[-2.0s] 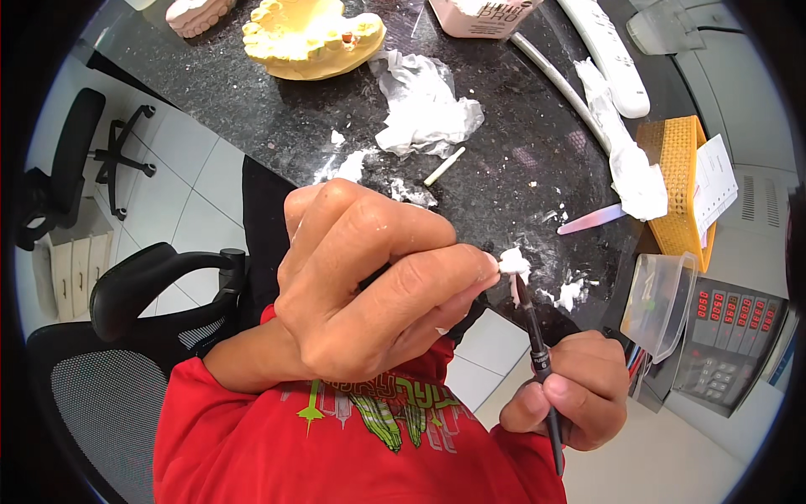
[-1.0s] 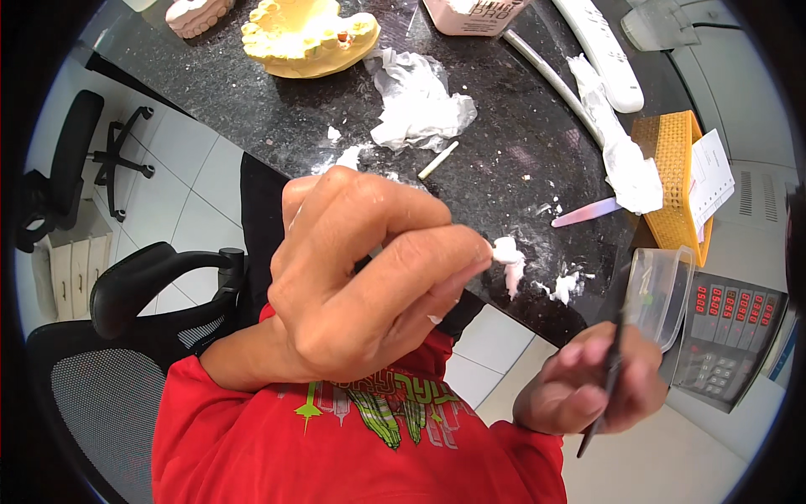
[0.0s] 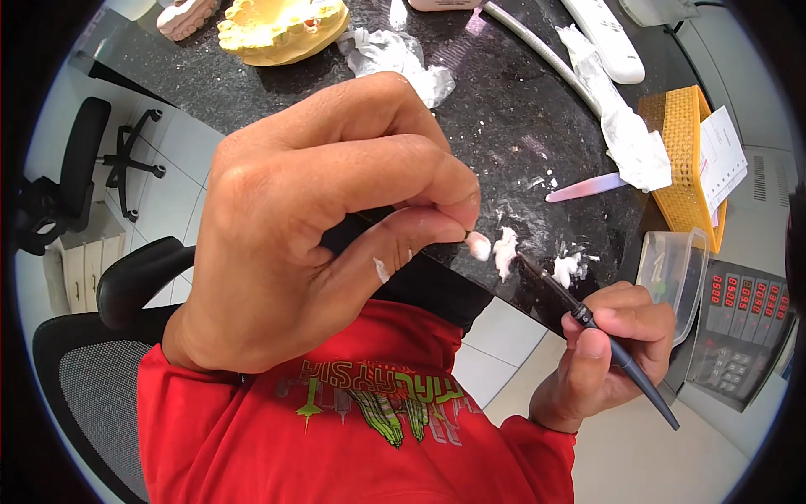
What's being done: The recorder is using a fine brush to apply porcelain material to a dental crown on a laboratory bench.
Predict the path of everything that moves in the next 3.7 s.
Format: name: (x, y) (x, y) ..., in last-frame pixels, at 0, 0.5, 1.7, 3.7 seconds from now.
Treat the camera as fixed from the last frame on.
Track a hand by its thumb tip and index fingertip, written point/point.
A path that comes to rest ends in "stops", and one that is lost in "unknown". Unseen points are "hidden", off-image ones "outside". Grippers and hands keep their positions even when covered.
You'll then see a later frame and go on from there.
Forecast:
black fine-tipped brush: (597, 330) (592, 331) (573, 343) (569, 345)
right hand: (573, 326)/(603, 311) (571, 326)/(599, 314) (559, 359)/(583, 342) (557, 362)/(581, 340)

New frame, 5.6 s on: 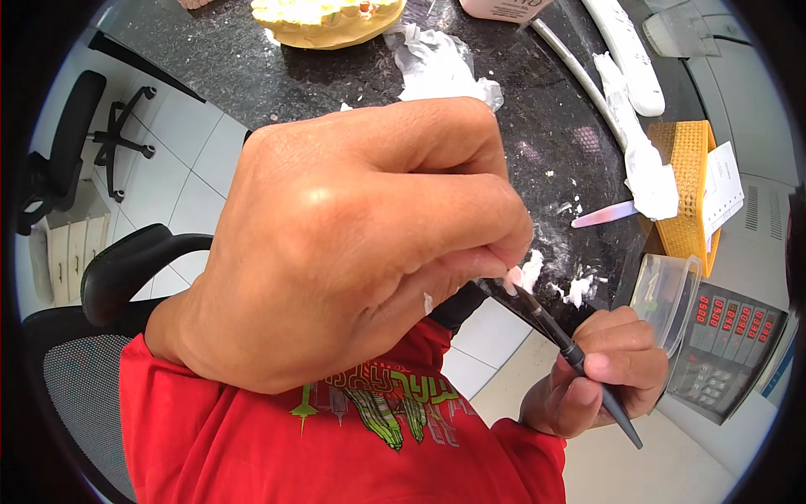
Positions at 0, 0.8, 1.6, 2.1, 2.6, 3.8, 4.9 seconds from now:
white porcelain dental crown on a pin: (513, 280) (510, 280) (510, 279) (511, 266) (507, 270) (499, 302) (531, 321)
black fine-tipped brush: (578, 360) (577, 362) (597, 369) (597, 357) (592, 363) (605, 359) (637, 394)
left hand: (488, 268)/(495, 241) (474, 267)/(484, 243) (472, 272)/(479, 246) (452, 265)/(475, 260) (449, 254)/(462, 249) (444, 293)/(462, 273) (525, 310)/(523, 271)
right hand: (566, 372)/(591, 357) (569, 373)/(594, 356) (592, 401)/(603, 365) (576, 359)/(612, 346) (575, 361)/(609, 347) (579, 379)/(620, 356) (630, 413)/(653, 361)

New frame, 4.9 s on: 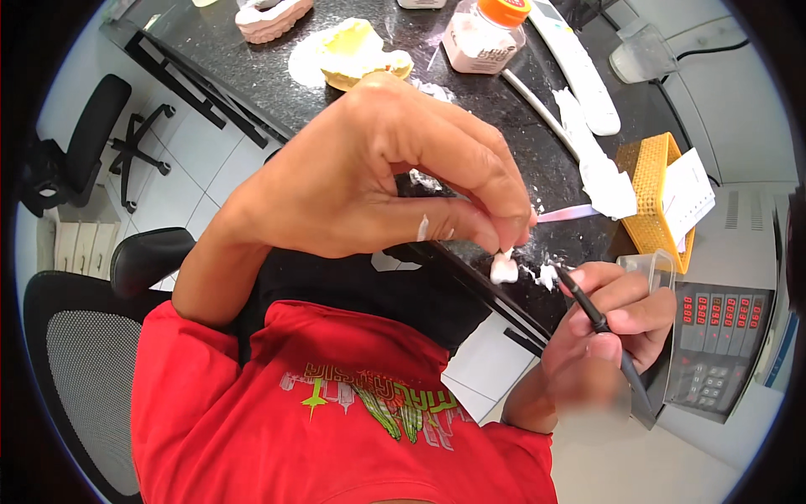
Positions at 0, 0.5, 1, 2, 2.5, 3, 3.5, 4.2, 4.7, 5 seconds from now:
black fine-tipped brush: (608, 338) (570, 338) (563, 341) (562, 342) (565, 343) (564, 340) (564, 341) (562, 341) (563, 343) (630, 330)
left hand: (497, 257)/(494, 233) (478, 251)/(486, 234) unknown
right hand: (603, 350)/(619, 312) (561, 344)/(593, 324) (549, 340)/(583, 326) (549, 345)/(582, 326) (552, 345)/(584, 328) (549, 341)/(584, 324) (551, 343)/(583, 327) (551, 344)/(582, 325) (550, 351)/(583, 330) (633, 370)/(660, 317)

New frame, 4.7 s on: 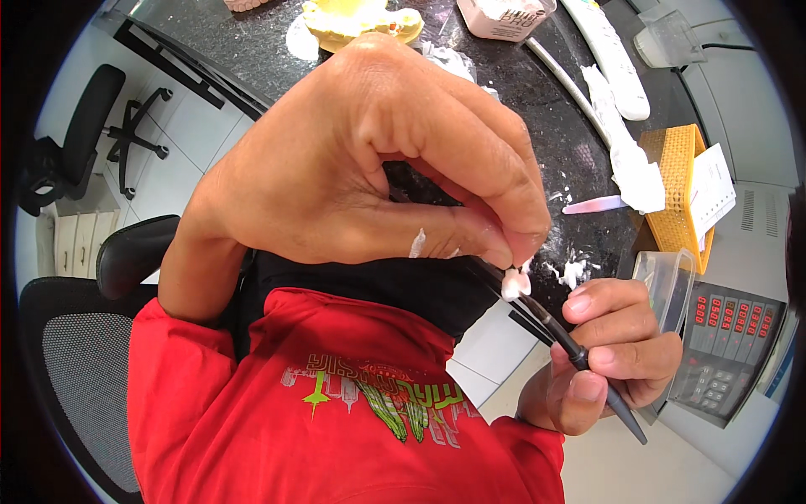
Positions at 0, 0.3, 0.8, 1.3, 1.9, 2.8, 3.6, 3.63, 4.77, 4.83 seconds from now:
white porcelain dental crown on a pin: (515, 285) (524, 269) (587, 205) (580, 200) (584, 193) (574, 211) (577, 214) (578, 214) (575, 235) (568, 249)
black fine-tipped brush: (584, 362) (656, 351) (637, 225) (695, 255) (665, 297) (679, 265) (687, 272) (688, 271) (714, 383) (677, 379)
folded white tissue: (637, 179) (637, 179) (635, 172) (636, 146) (571, 244) (575, 160) (589, 176) (587, 174) (622, 179) (622, 179)
left hand: (498, 264)/(507, 244) (509, 253)/(506, 225) (538, 175)/(551, 168) (532, 175)/(551, 158) (533, 175)/(547, 159) (525, 189)/(551, 167) (524, 191)/(544, 171) (526, 192)/(544, 172) (544, 214)/(545, 191) (536, 234)/(536, 206)
right hand: (569, 369)/(607, 348) (656, 396)/(687, 337) (619, 188)/(642, 175) (659, 165)/(643, 160) (550, 306)/(615, 237) (613, 204)/(621, 190) (634, 207)/(631, 195) (636, 208)/(633, 196) (740, 358)/(734, 305) (678, 354)/(686, 322)

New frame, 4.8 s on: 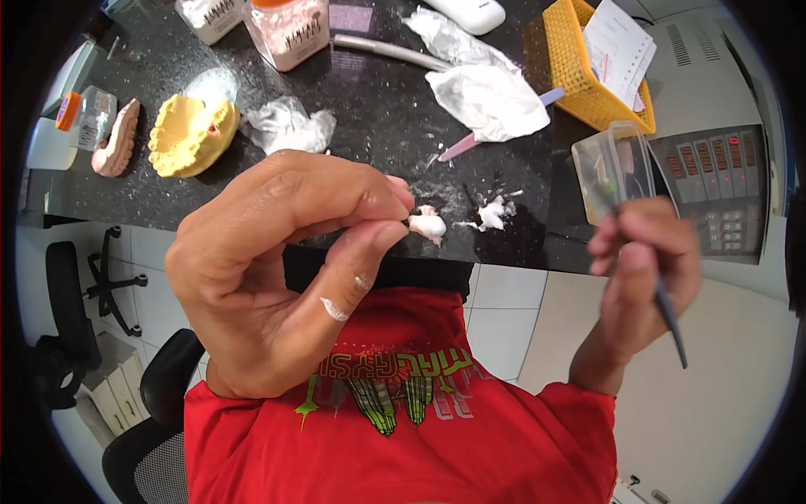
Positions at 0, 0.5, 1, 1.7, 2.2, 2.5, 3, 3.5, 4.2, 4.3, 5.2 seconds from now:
white porcelain dental crown on a pin: (428, 226) (425, 300) (278, 255) (279, 251) (346, 262) (364, 258) (344, 270) (381, 255) (415, 227) (424, 229) (423, 224)
black fine-tipped brush: (649, 271) (591, 269) (519, 301) (597, 223) hidden hidden (441, 218) (621, 256) (588, 198) (605, 234) (569, 259)
folded white tissue: (490, 102) (490, 102) (490, 102) (490, 102) (490, 102) (490, 102) (490, 102) (510, 152) (501, 118) stops
pink and purple spatula: (495, 127) (495, 127) (495, 127) (495, 127) (495, 127) (495, 127) (495, 127) (495, 127) (499, 106) stops
left hand: (387, 233)/(378, 209) (390, 304)/(379, 290) (259, 264)/(256, 255) (259, 259)/(254, 249) (323, 262)/(321, 254) (332, 257)/(328, 241) (317, 274)/(313, 262) (353, 262)/(346, 249) (395, 231)/(374, 219) (402, 228)/(382, 217) (411, 227)/(384, 213)
right hand: (636, 247)/(635, 207) (580, 260)/(590, 243) (470, 283)/(484, 252) (594, 232)/(623, 196) unknown

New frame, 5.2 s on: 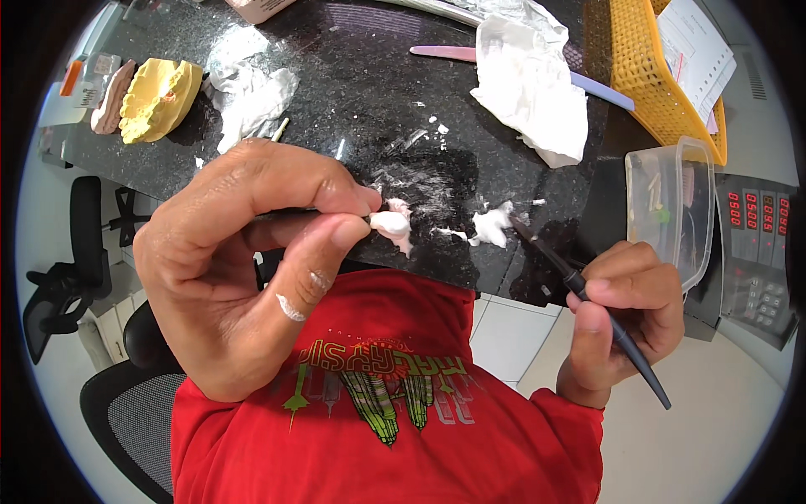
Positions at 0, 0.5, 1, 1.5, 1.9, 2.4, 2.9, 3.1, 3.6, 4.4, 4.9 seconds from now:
white porcelain dental crown on a pin: (390, 224) (388, 224) (412, 226) stops
black fine-tipped brush: (592, 302) (591, 307) (589, 326) (542, 331) (531, 328) (537, 327) (537, 329) (536, 327) (533, 324) (537, 330) (543, 329)
left hand: (367, 227)/(344, 200) (360, 231)/(339, 207) (373, 225)/(367, 210) (370, 225)/(373, 207) (371, 228)/(372, 205) (372, 229)/(372, 207) (373, 227)/(374, 204) (372, 226)/(374, 206) (372, 227)/(372, 210) unknown
right hand: (573, 302)/(599, 290) (571, 299)/(599, 289) (556, 345)/(583, 337) (515, 348)/(555, 337) (505, 343)/(546, 334) (508, 336)/(546, 330) (504, 339)/(546, 332) (505, 336)/(547, 328) (503, 335)/(544, 328) (507, 342)/(547, 333) (515, 341)/(555, 331)

